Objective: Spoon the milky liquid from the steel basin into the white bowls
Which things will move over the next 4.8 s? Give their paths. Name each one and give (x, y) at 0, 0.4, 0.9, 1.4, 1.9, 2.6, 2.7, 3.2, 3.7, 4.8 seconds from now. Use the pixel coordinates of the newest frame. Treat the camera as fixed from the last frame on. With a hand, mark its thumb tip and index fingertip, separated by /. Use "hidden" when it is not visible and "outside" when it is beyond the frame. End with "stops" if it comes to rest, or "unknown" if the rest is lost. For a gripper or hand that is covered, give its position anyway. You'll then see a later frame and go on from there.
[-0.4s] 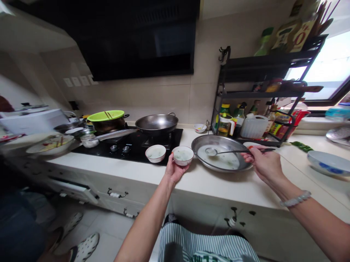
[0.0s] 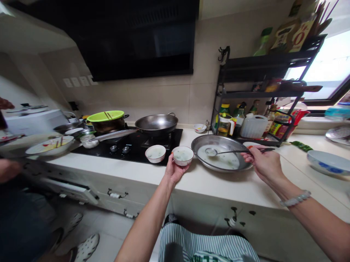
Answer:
long-handled steel ladle: (235, 151) (235, 152) (235, 150) (221, 141) (208, 145) (230, 151) (231, 154) (232, 155) (235, 152) (220, 143)
right hand: (245, 148)/(248, 147) (246, 148)/(248, 148) (247, 146)/(248, 146) (228, 134)/(233, 135) (215, 157)/(213, 152) (238, 146)/(240, 148) (236, 150)/(237, 151) (240, 150)/(243, 151) (245, 148)/(248, 148) (227, 136)/(229, 138)

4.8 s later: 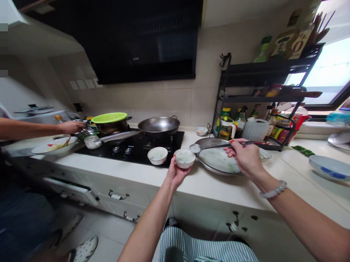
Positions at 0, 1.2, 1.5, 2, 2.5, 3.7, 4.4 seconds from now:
long-handled steel ladle: (222, 146) (237, 155) (234, 159) (236, 159) (239, 158) (233, 148) (210, 155)
left hand: (176, 155)/(182, 154) (177, 160)/(179, 157) stops
right hand: (228, 140)/(230, 142) (245, 153)/(244, 152) (240, 157)/(239, 157) (244, 153)/(246, 156) (247, 153)/(250, 154) (242, 142)/(246, 144) (219, 164)/(215, 160)

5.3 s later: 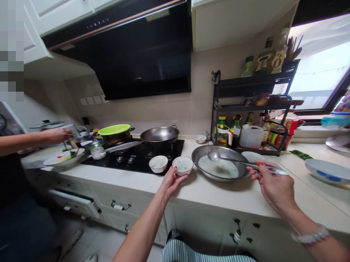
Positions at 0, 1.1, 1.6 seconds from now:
long-handled steel ladle: (241, 162) (252, 179) (228, 177)
small white bowl: (183, 165) (186, 147) (190, 147)
left hand: (177, 167)/(177, 163) (183, 147)/(182, 146) (187, 147)/(185, 146)
right hand: (255, 162)/(257, 162) (266, 178)/(263, 179) (251, 184)/(240, 178)

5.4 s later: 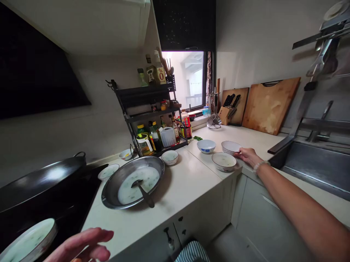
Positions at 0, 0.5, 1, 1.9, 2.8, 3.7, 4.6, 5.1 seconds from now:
long-handled steel ladle: (142, 191) (142, 191) (142, 191) (131, 182) (119, 184) (125, 175) (160, 172) (145, 169)
wider white bowl with dark rim: (231, 148) (217, 152) (181, 204) (181, 171) (179, 173) stops
right hand: (236, 150)/(238, 146) (222, 160)/(221, 154) (192, 204)/(193, 189) (187, 170)/(189, 169) (184, 172)/(188, 171) (182, 171)/(184, 170) stops

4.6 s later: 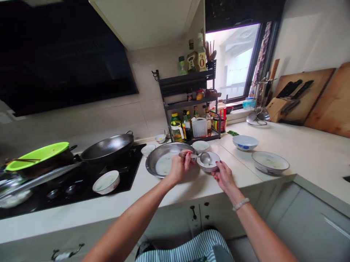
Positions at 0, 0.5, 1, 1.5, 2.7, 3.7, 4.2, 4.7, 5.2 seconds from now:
long-handled steel ladle: (195, 156) (180, 152) (160, 160) (159, 160) (164, 154) (194, 162) (162, 157) stops
left hand: (190, 153)/(194, 154) (166, 150)/(172, 150) (155, 156)/(159, 158) (147, 156)/(152, 157) (151, 151)/(156, 150) (191, 164)/(195, 163) (154, 154)/(159, 155) (151, 156)/(156, 156) (149, 156)/(153, 156)

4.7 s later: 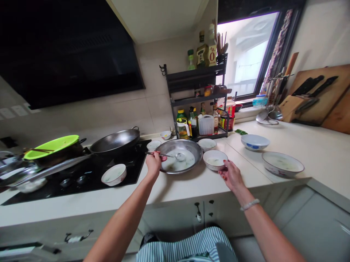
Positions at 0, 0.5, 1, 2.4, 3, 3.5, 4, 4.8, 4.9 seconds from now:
long-handled steel ladle: (167, 156) (166, 155) (167, 154) (201, 159) (168, 153) (167, 156) (167, 155) (168, 153) (169, 152)
left hand: (157, 152)/(162, 152) (155, 152)/(160, 152) (155, 150)/(161, 150) (197, 163)/(201, 161) (161, 148)/(165, 150) (158, 152)/(162, 152) (156, 152)/(160, 152) (156, 150)/(160, 149) (157, 148)/(161, 147)

